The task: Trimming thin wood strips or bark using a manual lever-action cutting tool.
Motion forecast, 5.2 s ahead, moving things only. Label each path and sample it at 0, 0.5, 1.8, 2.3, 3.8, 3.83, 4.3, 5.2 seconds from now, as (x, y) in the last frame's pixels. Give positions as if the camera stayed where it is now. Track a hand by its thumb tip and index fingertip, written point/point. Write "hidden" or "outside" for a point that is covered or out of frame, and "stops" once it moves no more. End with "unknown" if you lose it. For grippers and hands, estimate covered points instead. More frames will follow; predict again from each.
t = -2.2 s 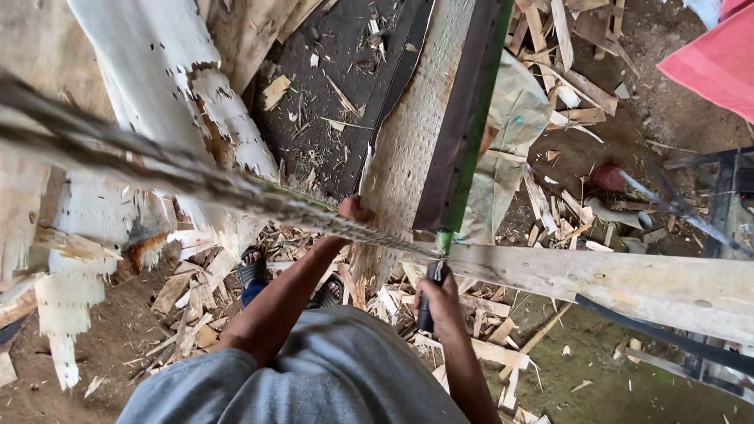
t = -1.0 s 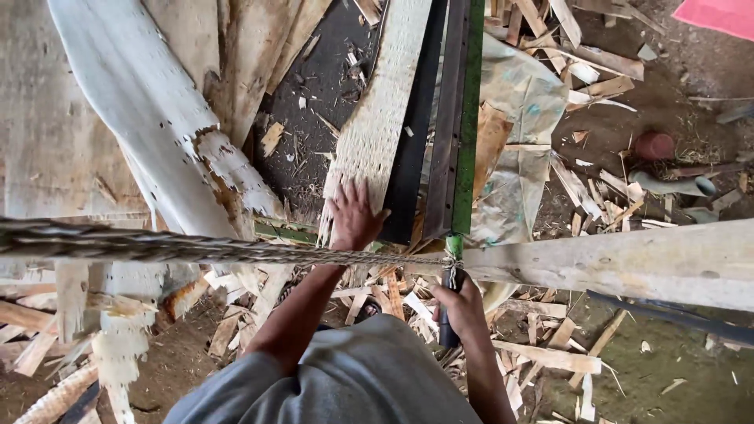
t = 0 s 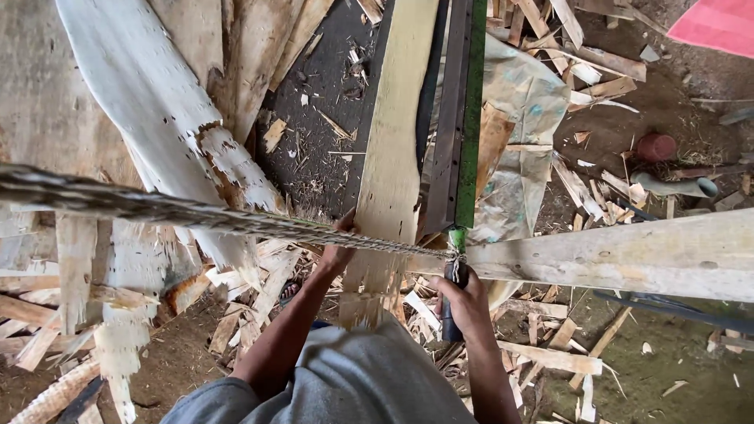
green cutter lever with blade and black handle: (461, 147) (466, 141) (467, 147) (456, 153) (496, 188) (496, 188) (480, 185) (457, 191)
cream speckled wood veneer strip: (394, 147) (399, 150) (414, 138) (417, 138) (380, 156) (375, 151) (250, 154) (258, 146)
left hand: (360, 227)/(356, 212) (367, 237)/(366, 234) (383, 197)/(383, 170) (395, 194)/(391, 168) (380, 158)/(385, 155) (376, 158)/(380, 155) (335, 178)/(325, 175) (342, 171)/(333, 166)
right hand: (436, 280)/(443, 271) (445, 284)/(456, 267) (443, 279)/(453, 263) (424, 284)/(438, 271) (430, 279)/(428, 278) (438, 273)/(436, 271) (462, 277)/(485, 250) (426, 283)/(453, 261)

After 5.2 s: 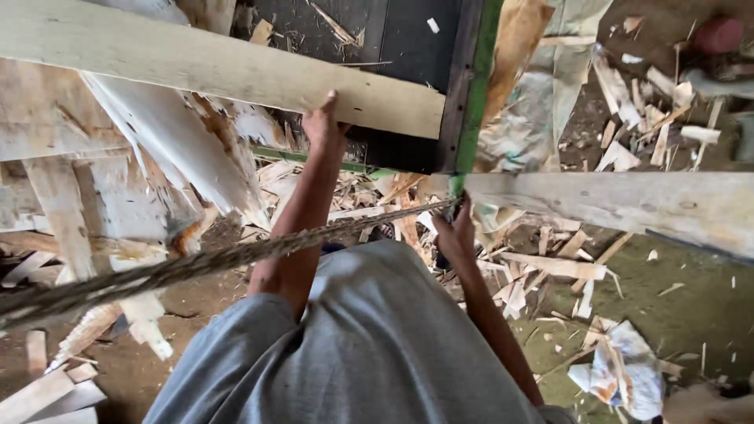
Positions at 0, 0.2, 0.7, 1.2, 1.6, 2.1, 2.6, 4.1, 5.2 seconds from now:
green cutter lever with blade and black handle: (468, 112) (480, 101) (469, 32) stops
cream speckled wood veneer strip: (224, 71) (193, 67) (273, 33) (339, 30) (350, 23) outside hidden hidden hidden
white ragged wood veneer sheet: (147, 118) (147, 118) (147, 118) (147, 118) (147, 118) (147, 118) (147, 118) (121, 18) (392, 41)
left hand: (329, 95)/(318, 90) (320, 101)/(312, 99) (344, 128)/(342, 130) (339, 141)/(327, 121) (343, 133)/(353, 121) (345, 137)/(343, 86) (274, 125)/(252, 92) (155, 104)/(154, 99) (371, 115)/(371, 106)
right hand: (433, 218)/(461, 191) (450, 226)/(479, 194) (358, 256)/(389, 197) (363, 226)/(366, 201) (358, 236)/(360, 208) (348, 254)/(352, 234) (320, 163)/(328, 129) (273, 166)/(253, 130) (414, 240)/(417, 246)

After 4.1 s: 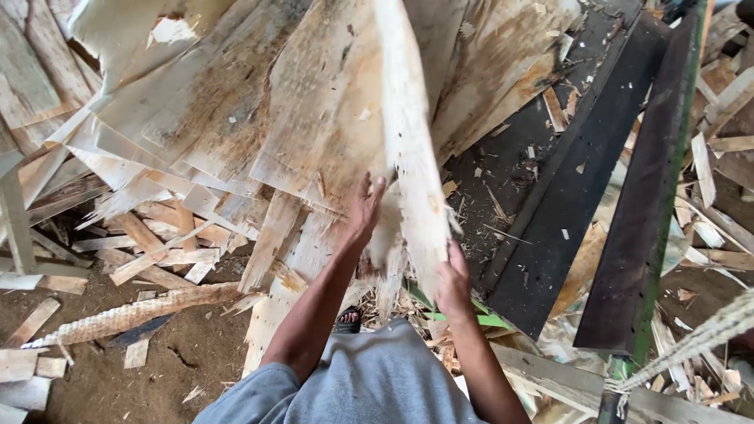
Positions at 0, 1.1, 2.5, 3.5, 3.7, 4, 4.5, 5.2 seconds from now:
green cutter lever with blade and black handle: (646, 224) (646, 224) (646, 224) (602, 272) (641, 284) (654, 278) (658, 268) (671, 278)
white ragged wood veneer sheet: (409, 135) (576, 233) (584, 244) (566, 242) (564, 236) (592, 234) (564, 219) (577, 230)
left hand: (380, 178)/(365, 172) (485, 259)/(484, 253) (472, 284)/(467, 283) (468, 263)/(467, 260) (444, 262)/(435, 244) (519, 267)/(509, 228) (504, 249)/(497, 251) (491, 219)/(483, 220)
right hand: (435, 256)/(435, 227) (465, 376)/(465, 384) (588, 407)/(554, 375) (489, 375)/(499, 379) (527, 386)/(529, 388) (540, 380)/(545, 383) (539, 376)/(542, 382) (548, 377)/(550, 378)

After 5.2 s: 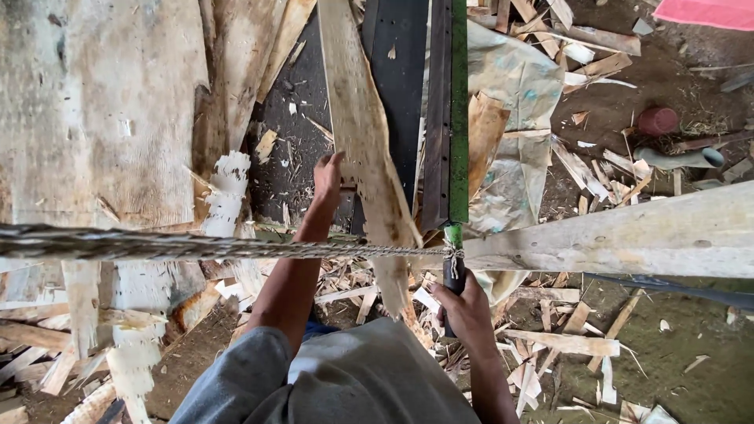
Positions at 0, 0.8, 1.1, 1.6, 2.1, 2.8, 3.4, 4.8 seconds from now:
white ragged wood veneer sheet: (363, 135) (359, 147) (366, 147) (396, 152) (390, 157) (396, 161) (403, 155) (414, 153)
left hand: (341, 153)/(340, 156) (347, 159)/(346, 150) (354, 156)/(352, 145) (371, 168)/(367, 155) (364, 181)/(362, 156) (375, 177)/(371, 152) (381, 169)/(382, 143) (391, 166)/(390, 145)
right hand: (434, 285)/(444, 280) (435, 287)/(447, 280) (438, 287)/(449, 278) (440, 284)/(446, 277) (451, 275)/(458, 261) (446, 267)/(453, 253) (441, 274)/(449, 261) (435, 271)/(444, 257)

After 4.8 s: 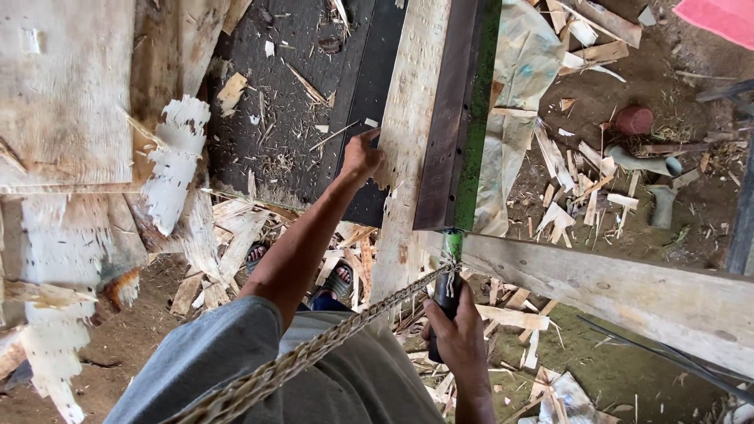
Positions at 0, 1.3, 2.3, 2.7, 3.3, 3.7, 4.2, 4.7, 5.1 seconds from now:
green cutter lever with blade and black handle: (457, 147) (473, 187) (473, 187) (475, 207) (450, 191) (434, 180) (442, 153) stops
white ragged wood veneer sheet: (406, 141) (385, 131) (256, 87) (203, 134) (201, 140) (171, 155) (286, 138) (262, 126) (279, 98)
left hand: (379, 155)/(379, 128) (361, 138)/(366, 142) (288, 125)/(280, 110) (322, 162)/(312, 154) (334, 166)/(321, 159) (320, 177)/(300, 165) (264, 190)/(260, 179) (267, 177)/(227, 145) (247, 158)/(244, 153)
right hand: (429, 302)/(439, 283) (387, 286)/(390, 280) (430, 271)/(434, 254) (439, 320)/(457, 282) (425, 305)/(437, 288) (406, 300)/(421, 290) (415, 304)/(428, 298) (414, 308)/(432, 293) (422, 301)/(434, 297)

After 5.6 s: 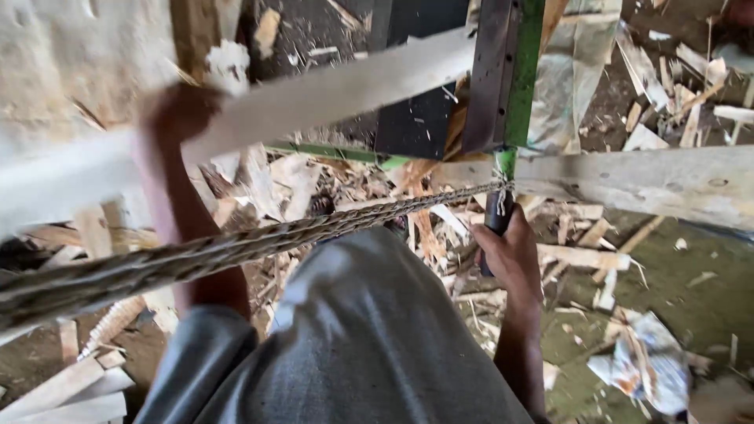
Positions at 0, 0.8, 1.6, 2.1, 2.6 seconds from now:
green cutter lever with blade and black handle: (504, 100) (477, 122) (525, 87) (546, 99) hidden
white ragged wood veneer sheet: (242, 118) (270, 85) (316, 126) (313, 131) (130, 119)
left hand: (277, 128)/(277, 120) (276, 82)/(283, 71) (309, 148)/(308, 135) (330, 259)/(319, 221) (225, 273)/(216, 247)
right hand: (476, 226)/(490, 213) (467, 233)/(481, 224) (511, 248)/(529, 252) (507, 260)/(553, 248) unknown

